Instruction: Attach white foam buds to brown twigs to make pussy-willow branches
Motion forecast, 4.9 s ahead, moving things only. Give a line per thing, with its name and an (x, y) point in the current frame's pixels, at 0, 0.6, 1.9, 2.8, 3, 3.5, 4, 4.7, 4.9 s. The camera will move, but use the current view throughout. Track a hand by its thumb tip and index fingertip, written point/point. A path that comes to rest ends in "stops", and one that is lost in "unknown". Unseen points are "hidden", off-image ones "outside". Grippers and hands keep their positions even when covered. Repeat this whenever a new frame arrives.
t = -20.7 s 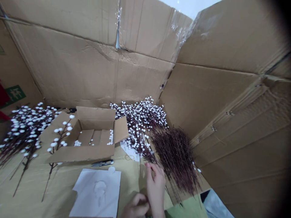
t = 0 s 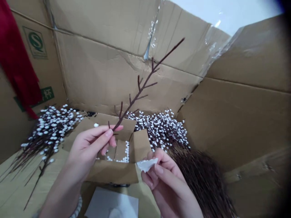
bare brown twig: (138, 95) (134, 104) (139, 106) (141, 104) (145, 107) (138, 105) (140, 108) (149, 130) (151, 133)
small white paper scrap: (147, 164) (152, 137) (168, 132) (165, 133) (165, 132) (164, 132) (163, 132) (180, 130) (187, 130)
left hand: (114, 130)/(117, 139) (121, 127)/(124, 135) (134, 132)/(127, 128) (135, 130)/(128, 131) (139, 129)/(132, 131) (135, 128)/(131, 128) (138, 129)/(136, 129) (145, 139)/(139, 148) (145, 139)/(140, 150)
right hand: (155, 164)/(154, 165) (157, 141)/(160, 139) (167, 134)/(171, 135) (166, 134)/(168, 134) (166, 133)/(168, 134) (165, 133)/(167, 133) (164, 132)/(164, 132) (185, 128)/(184, 131) (190, 129)/(190, 130)

